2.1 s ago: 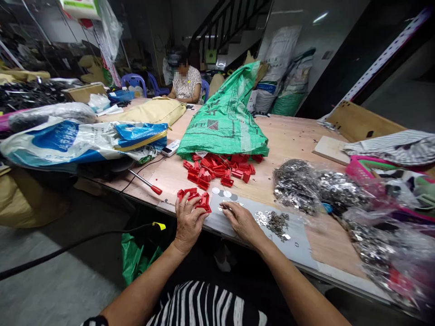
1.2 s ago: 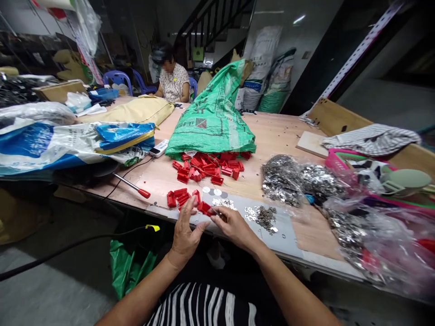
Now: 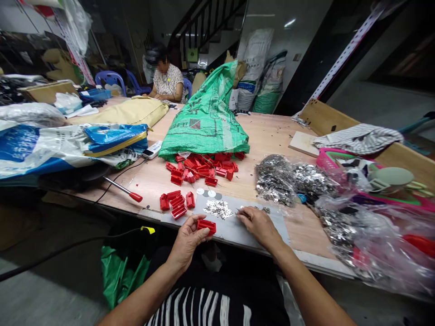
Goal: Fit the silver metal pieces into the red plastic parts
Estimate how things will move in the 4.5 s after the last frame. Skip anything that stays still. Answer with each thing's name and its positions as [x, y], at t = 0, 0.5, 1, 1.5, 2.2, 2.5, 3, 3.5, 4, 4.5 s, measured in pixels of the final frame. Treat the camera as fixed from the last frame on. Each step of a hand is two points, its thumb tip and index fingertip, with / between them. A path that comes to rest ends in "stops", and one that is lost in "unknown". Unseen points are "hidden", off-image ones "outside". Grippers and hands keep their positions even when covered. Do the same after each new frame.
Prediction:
red plastic housing: [207, 226] [210, 228] [212, 231] [212, 229] [212, 241] [214, 248] [214, 246] stops
small yellow-handled screwdriver: hidden [240, 223] [239, 229] [234, 232] [228, 238] [226, 239] [231, 231] [231, 233] stops
small silver metal piece: hidden [234, 219] [226, 226] [223, 228] [219, 236] [216, 238] hidden hidden hidden hidden
left hand: [209, 227]/[205, 217] [216, 237]/[209, 220] [217, 240]/[214, 222] [217, 236]/[213, 216] [209, 228]/[220, 220] [213, 232]/[224, 225] [212, 231]/[220, 223] [212, 228]/[220, 223] [212, 228]/[219, 229] [213, 229]/[217, 231]
right hand: [240, 215]/[238, 217] [239, 223]/[238, 223] [231, 227]/[230, 229] [228, 230]/[225, 233] [224, 237]/[219, 239] [221, 240]/[217, 244] [222, 235]/[222, 235] [221, 234]/[223, 240] stops

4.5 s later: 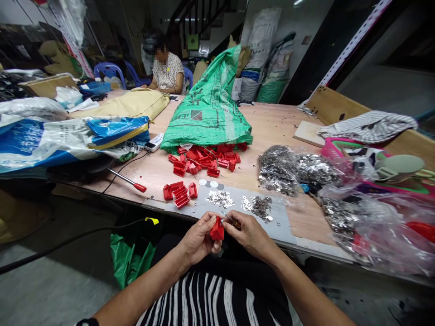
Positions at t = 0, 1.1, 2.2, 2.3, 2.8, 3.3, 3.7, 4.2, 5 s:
red plastic housing: [217, 230] [221, 226] [209, 218] [209, 218] [209, 218] [208, 217] [209, 217] [212, 221] [213, 220]
small yellow-handled screwdriver: [232, 222] [239, 220] [231, 206] [229, 206] [228, 207] [227, 207] [226, 208] [226, 213] [228, 214]
small silver metal piece: hidden hidden hidden hidden hidden [221, 204] [219, 212] [217, 216] [218, 216]
left hand: [215, 216]/[219, 219] [227, 232]/[229, 218] [213, 221]/[211, 208] [212, 220]/[210, 206] [213, 221]/[211, 208] [212, 221]/[210, 207] [214, 221]/[210, 213] [215, 224]/[217, 216] [217, 224]/[215, 213]
right hand: [224, 223]/[227, 228] [229, 220]/[233, 221] [231, 206]/[228, 206] [229, 206]/[227, 207] [227, 206]/[225, 206] [225, 205]/[224, 206] [219, 208]/[223, 211] [217, 214]/[225, 219] [221, 215]/[226, 219]

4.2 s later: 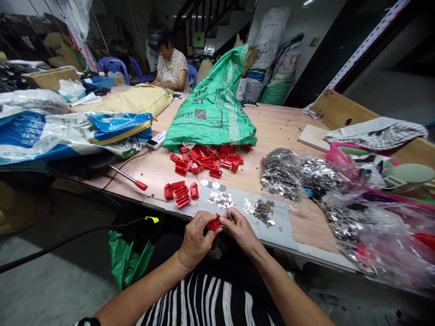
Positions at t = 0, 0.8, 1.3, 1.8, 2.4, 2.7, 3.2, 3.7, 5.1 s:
red plastic housing: [213, 224] [214, 222] [212, 217] [213, 215] [213, 217] [213, 216] [208, 219] [211, 221] [190, 195]
red plastic housing: [215, 173] [215, 173] [215, 173] [215, 173] [215, 173] [215, 173] [215, 173] [215, 173] [216, 194]
small yellow-handled screwdriver: [228, 216] [230, 217] [226, 217] [224, 225] [220, 226] [221, 225] [225, 223] [222, 222] hidden
left hand: [217, 227]/[219, 218] [219, 227]/[217, 216] [215, 222]/[218, 211] [214, 221]/[222, 208] [213, 222]/[222, 208] [215, 222]/[221, 207] [213, 216]/[209, 210] [206, 212]/[209, 215] [203, 213]/[201, 194]
right hand: [219, 216]/[226, 222] [223, 218]/[227, 222] [227, 218]/[222, 217] [226, 224]/[222, 224] [224, 225]/[220, 226] [223, 224]/[219, 224] [228, 225]/[221, 210] [220, 223]/[212, 215] [221, 201]/[217, 193]

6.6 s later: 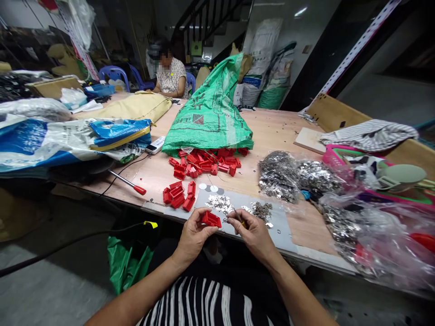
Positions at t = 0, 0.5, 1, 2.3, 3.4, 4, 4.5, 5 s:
red plastic housing: [211, 219] [213, 225] [215, 231] [222, 240] [217, 231] [201, 217] [202, 218] [205, 216]
small yellow-handled screwdriver: [241, 220] [238, 223] [234, 228] [237, 233] [234, 225] [238, 212] [236, 212] [232, 211]
small silver metal piece: [226, 218] [224, 221] [223, 224] [226, 229] hidden hidden hidden hidden
left hand: [218, 227]/[212, 211] [215, 223]/[216, 210] [212, 221]/[222, 222] [221, 225]/[227, 224] [217, 237]/[216, 226] [205, 221]/[204, 210] [206, 223]/[205, 211] [209, 218]/[208, 211]
right hand: [230, 218]/[228, 220] [229, 221]/[226, 223] [228, 226]/[221, 226] [227, 232]/[233, 235] [226, 233]/[224, 225] [233, 211]/[231, 211] [227, 208]/[224, 208] [225, 212]/[225, 214]

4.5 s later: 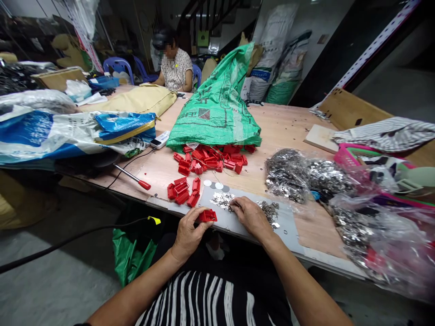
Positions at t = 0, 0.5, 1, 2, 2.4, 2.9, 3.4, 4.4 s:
red plastic housing: [207, 216] [211, 214] [215, 215] [212, 214] [213, 214] [213, 214] [213, 214] [215, 220]
small yellow-handled screwdriver: [241, 211] [238, 210] [233, 221] [230, 220] [225, 222] [223, 220] [222, 221] [228, 219]
small silver metal piece: hidden [229, 210] [224, 217] hidden hidden hidden hidden hidden
left hand: [211, 220]/[210, 209] [214, 217]/[213, 209] [215, 213]/[217, 200] [217, 220]/[218, 205] [217, 220]/[222, 206] [217, 220]/[222, 206] [217, 220]/[221, 207] [212, 212]/[215, 214]
right hand: [233, 206]/[229, 206] [230, 210]/[231, 213] [226, 219]/[226, 224] [228, 223]/[222, 217] [227, 222]/[221, 221] [227, 221]/[221, 221] [224, 220]/[219, 221] [226, 220]/[217, 212]

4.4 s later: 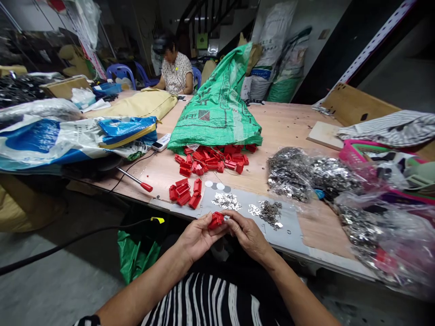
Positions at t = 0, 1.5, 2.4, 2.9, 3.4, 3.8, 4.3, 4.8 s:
red plastic housing: [216, 221] [193, 198] stops
red plastic housing: hidden [223, 169] [214, 224] [207, 226] [213, 232] [212, 236] [221, 231] [219, 225]
small yellow-handled screwdriver: [230, 220] hidden [252, 210] [320, 273] [365, 318] [335, 285] [302, 247] [272, 214]
left hand: [213, 213]/[217, 214] [198, 209]/[203, 203] [213, 216]/[215, 211] [206, 222]/[207, 211] [212, 228]/[213, 220] [216, 233]/[215, 225] [221, 236]/[221, 216] [226, 235]/[220, 218]
right hand: [227, 220]/[219, 213] [220, 174]/[224, 165] [241, 213]/[238, 208] [311, 272]/[303, 278] [345, 298]/[346, 303] [269, 215]/[266, 212] [263, 210]/[261, 212] [260, 211]/[260, 212]

